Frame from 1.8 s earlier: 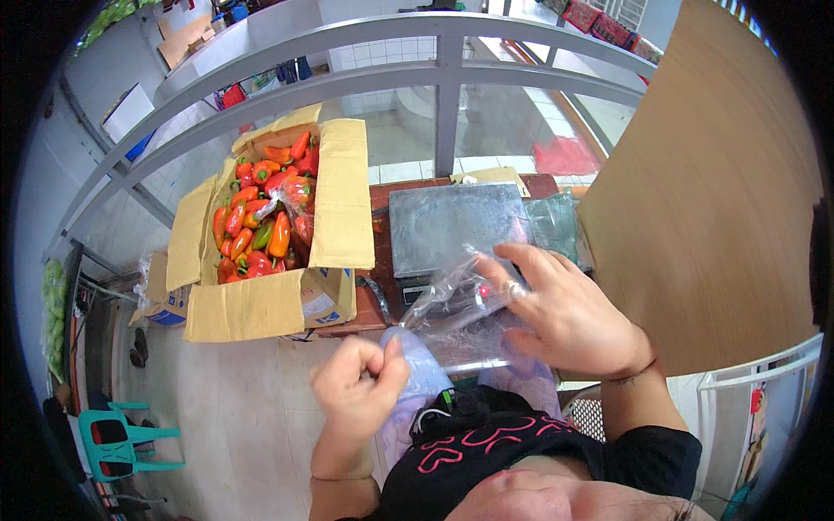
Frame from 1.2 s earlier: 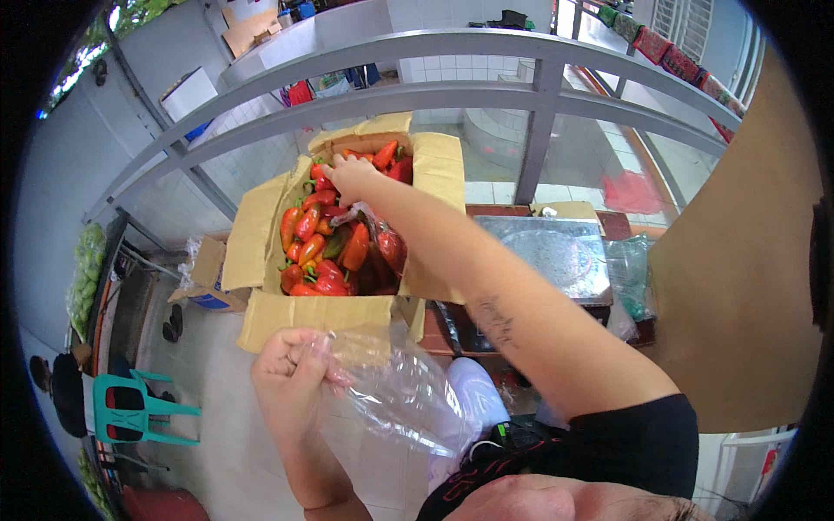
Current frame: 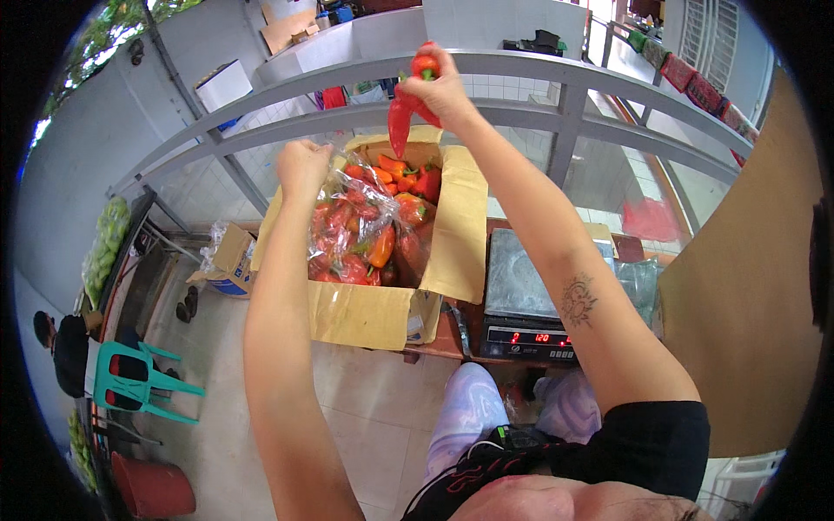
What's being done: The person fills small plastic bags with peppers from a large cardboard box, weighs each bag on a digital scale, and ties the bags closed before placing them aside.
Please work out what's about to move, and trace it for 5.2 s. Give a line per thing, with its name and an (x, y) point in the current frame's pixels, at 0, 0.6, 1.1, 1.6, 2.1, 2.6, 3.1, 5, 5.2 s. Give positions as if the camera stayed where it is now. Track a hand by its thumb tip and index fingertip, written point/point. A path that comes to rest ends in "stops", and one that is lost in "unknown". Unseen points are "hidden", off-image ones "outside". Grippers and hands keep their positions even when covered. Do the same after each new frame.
clear plastic bag: (345, 208) (388, 208) (596, 193) (600, 236) (616, 257) (591, 257) (617, 239) (570, 284) (572, 285)
handful of red peppers: (414, 98) (422, 137) (637, 138) (659, 196) (670, 184) (636, 209) (616, 268) hidden hidden
left hand: (329, 142)/(320, 154) (404, 102)/(399, 111) (607, 112)/(613, 117) (642, 151)/(643, 160) (644, 165)/(639, 178) (613, 158)/(609, 170) (615, 165)/(606, 178) (562, 267)/(551, 254) (562, 270)/(552, 260)
right hand: (405, 84)/(421, 53) (415, 156)/(420, 101) (638, 148)/(633, 105) (644, 192)/(669, 173) (675, 160)/(687, 150) (631, 231)/(620, 198) (654, 240)/(625, 168) (329, 283)/(331, 273) (325, 285)/(328, 273)

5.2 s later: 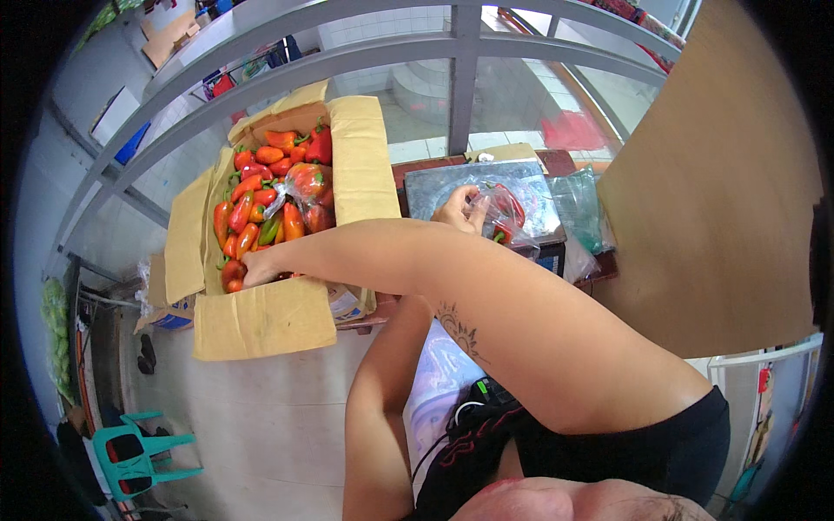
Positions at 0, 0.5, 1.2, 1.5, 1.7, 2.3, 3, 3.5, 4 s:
clear plastic bag: (502, 214) (504, 204) (494, 211) (497, 211) (496, 215) (490, 221) (549, 324) (560, 337) (545, 392)
red pepper: (250, 274) (240, 244) (491, 199) (489, 208) (482, 219) (479, 223) hidden hidden hidden
left hand: (486, 200)/(473, 191) (490, 201)/(477, 184) (474, 169)/(465, 185) (465, 151)/(450, 162) (468, 179)/(445, 183) (456, 196)/(438, 193) (556, 333)/(565, 293) (575, 357)/(589, 334) (559, 329)/(552, 343)
right hand: (240, 295)/(241, 279) (253, 272)/(250, 232) (498, 216)/(492, 169) (496, 192)/(479, 145) (511, 189)/(498, 160) (520, 220)/(515, 162) (515, 186)/(506, 223) (555, 156)/(558, 194) (564, 322)/(547, 284)

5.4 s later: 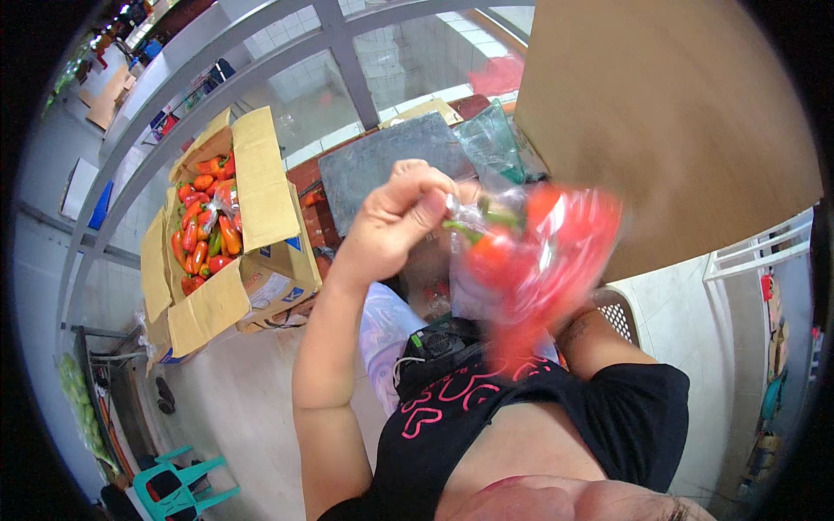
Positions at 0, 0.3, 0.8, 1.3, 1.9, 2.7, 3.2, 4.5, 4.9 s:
clear plastic bag: (534, 260) (477, 140) (435, 175) (458, 221) (484, 232) (578, 335) (570, 334) stops
crumpled clear plastic bag: hidden hidden hidden hidden hidden hidden (503, 177) (538, 94) (499, 113)
left hand: (453, 208)/(455, 208) (447, 206)/(448, 206) (405, 175)/(413, 180) (444, 173)/(449, 172) (473, 198)/(478, 192) (570, 267)/(563, 267) (515, 228)/(508, 220) (517, 205)/(508, 192) (491, 115)/(500, 126)
right hand: (455, 199)/(436, 217) (443, 229)/(448, 251) (435, 193)/(432, 181) (452, 188)/(456, 168) (485, 195)/(500, 189) (593, 327)/(589, 321) (522, 218)/(517, 210) (581, 59)/(583, 57) (516, 165)/(508, 156)

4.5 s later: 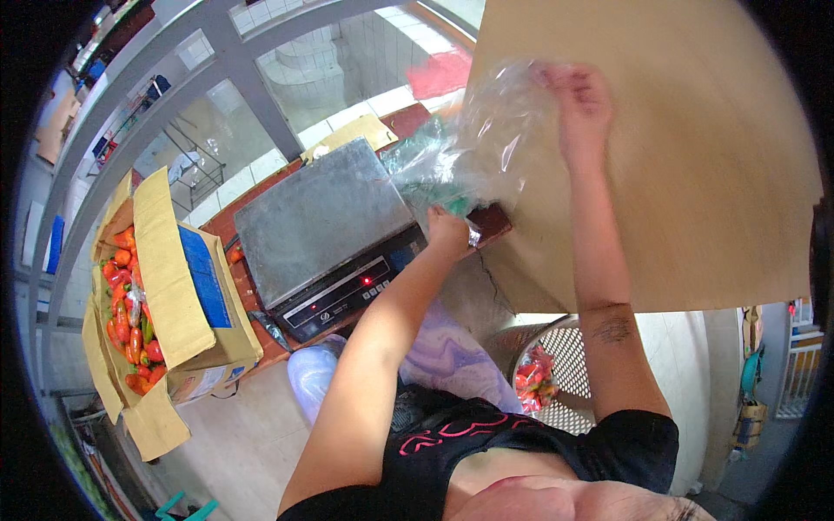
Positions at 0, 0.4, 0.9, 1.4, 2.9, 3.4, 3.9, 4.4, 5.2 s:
crumpled clear plastic bag: (493, 130) (433, 159) (465, 143) (460, 143) (468, 177) stops
clear plastic bag: hidden hidden hidden hidden (330, 280) (343, 296) (296, 340) (285, 312) (292, 368)
left hand: (465, 239)/(454, 223) (427, 146)/(440, 156) (368, 113)/(364, 110) (432, 169)/(430, 167) (234, 284)/(257, 297) (251, 288)/(266, 299) (278, 348)/(276, 331) (235, 321)/(256, 331) (241, 339)/(262, 354)
right hand: (553, 68)/(556, 65) (462, 205)/(452, 193) (472, 190)/(475, 189) (475, 195)/(468, 184) (355, 220)/(344, 207) (366, 206)/(353, 187) (275, 299)/(262, 265) (265, 261)/(289, 259) (283, 354)/(265, 329)

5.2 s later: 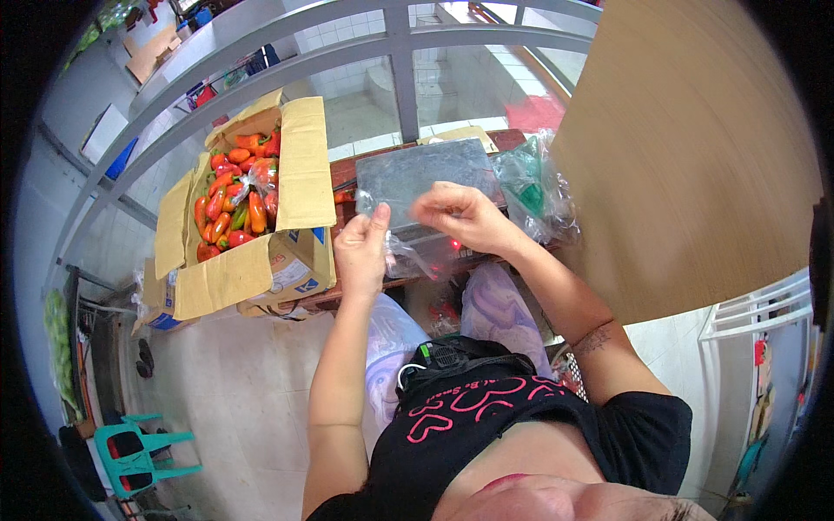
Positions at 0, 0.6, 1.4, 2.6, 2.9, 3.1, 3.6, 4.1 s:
clear plastic bag: (410, 247) (415, 249) (358, 284) (357, 292) (359, 261) (358, 242) (363, 202) (408, 141)
tied bag of peppers: (261, 175) (261, 175) (270, 198) (225, 180) stops
handful of red and orange peppers: hidden hidden hidden (269, 165) (243, 135) (337, 127) (398, 155) (404, 181)
left hand: (383, 208)/(388, 232) (380, 235)/(379, 279) (367, 282)/(366, 317) (353, 276)/(355, 278) (360, 211)/(371, 219) (348, 187)/(365, 202) (375, 158)/(384, 162) (372, 97)/(385, 108)
right hand: (417, 226)/(410, 205) (458, 236)/(424, 202) (248, 185)/(248, 175) (288, 170)/(271, 167) (261, 146)/(237, 131) (330, 141)/(296, 125) (377, 141)/(376, 159) (369, 86)/(373, 71)

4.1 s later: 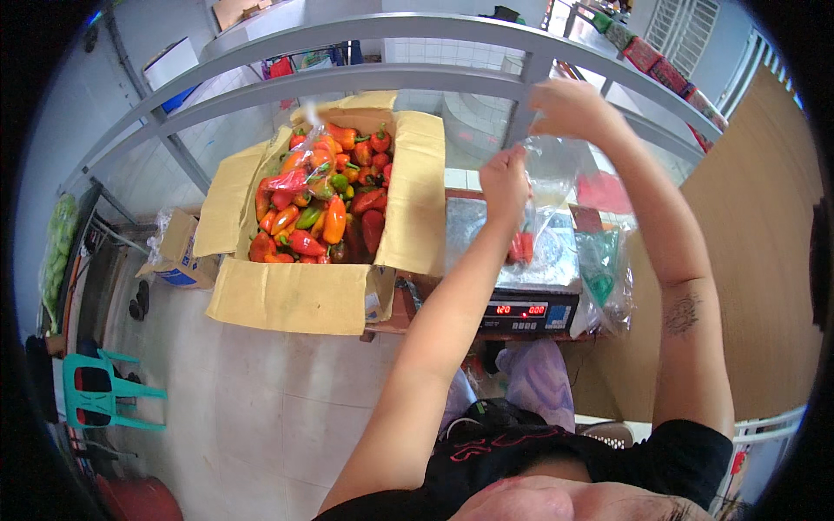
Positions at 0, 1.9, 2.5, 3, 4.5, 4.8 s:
clear plastic bag: (537, 208) (539, 220) (563, 187) (566, 202) (542, 233) (547, 232)
left hand: (517, 148)/(524, 164) (516, 153)/(520, 168) (525, 196)/(530, 203) (517, 211)/(522, 217) (544, 179)/(532, 183) (550, 183)/(535, 191)
right hand: (524, 137)/(528, 121) (539, 167)/(531, 139) (367, 242)/(361, 240) (355, 261)/(350, 253) (580, 191)/(576, 178) (602, 207)/(596, 185)

